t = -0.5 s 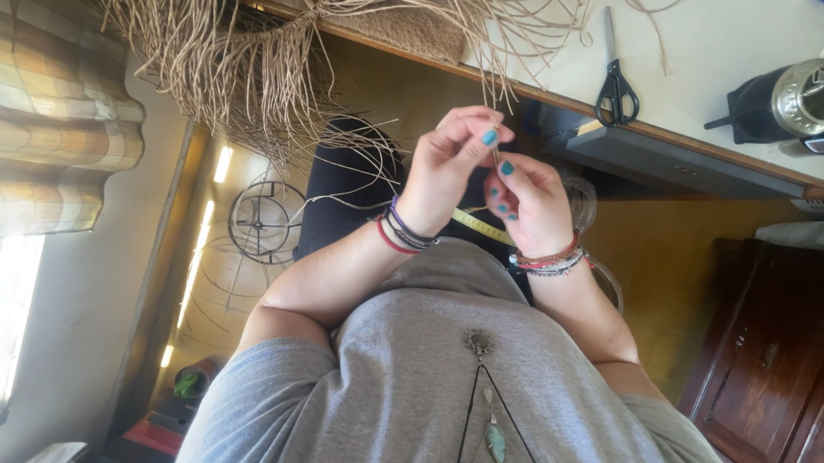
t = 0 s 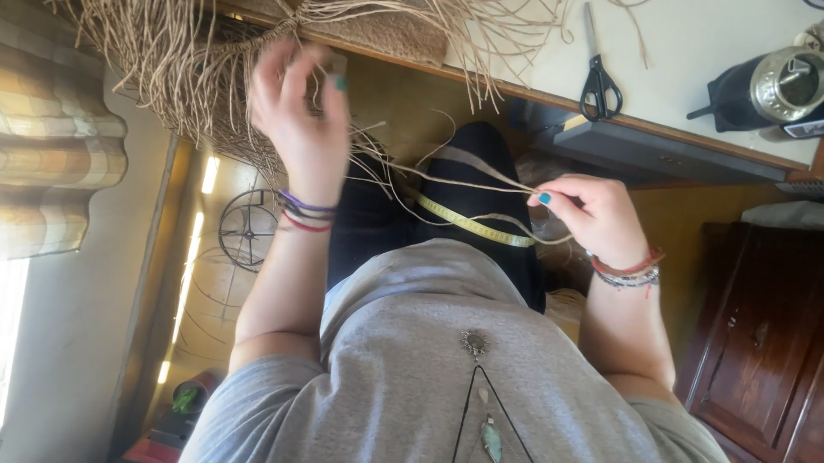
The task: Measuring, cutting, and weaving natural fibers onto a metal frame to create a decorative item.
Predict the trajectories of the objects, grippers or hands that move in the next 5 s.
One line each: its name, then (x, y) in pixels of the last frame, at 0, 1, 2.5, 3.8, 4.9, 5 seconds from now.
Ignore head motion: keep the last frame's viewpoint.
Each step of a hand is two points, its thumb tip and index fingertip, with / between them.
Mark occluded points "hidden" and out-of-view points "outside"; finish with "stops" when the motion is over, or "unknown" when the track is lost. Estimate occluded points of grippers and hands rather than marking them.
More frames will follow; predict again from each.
black-handled scissors: (596, 71) (596, 71) (596, 71) (602, 67) (534, 183) (533, 184)
tan fiber cord: (489, 188) (509, 188) (486, 179) (508, 169) stops
left hand: (341, 76)/(322, 58) (502, 231)/(503, 148) (379, 167)/(378, 169) (479, 182)/(482, 191) (485, 176)/(494, 188) (484, 177)/(492, 192)
right hand: (544, 199)/(532, 197) (518, 202)/(512, 204) (592, 196)/(579, 194) (613, 101)/(626, 71) (515, 227)/(511, 188) (515, 223)/(512, 190)

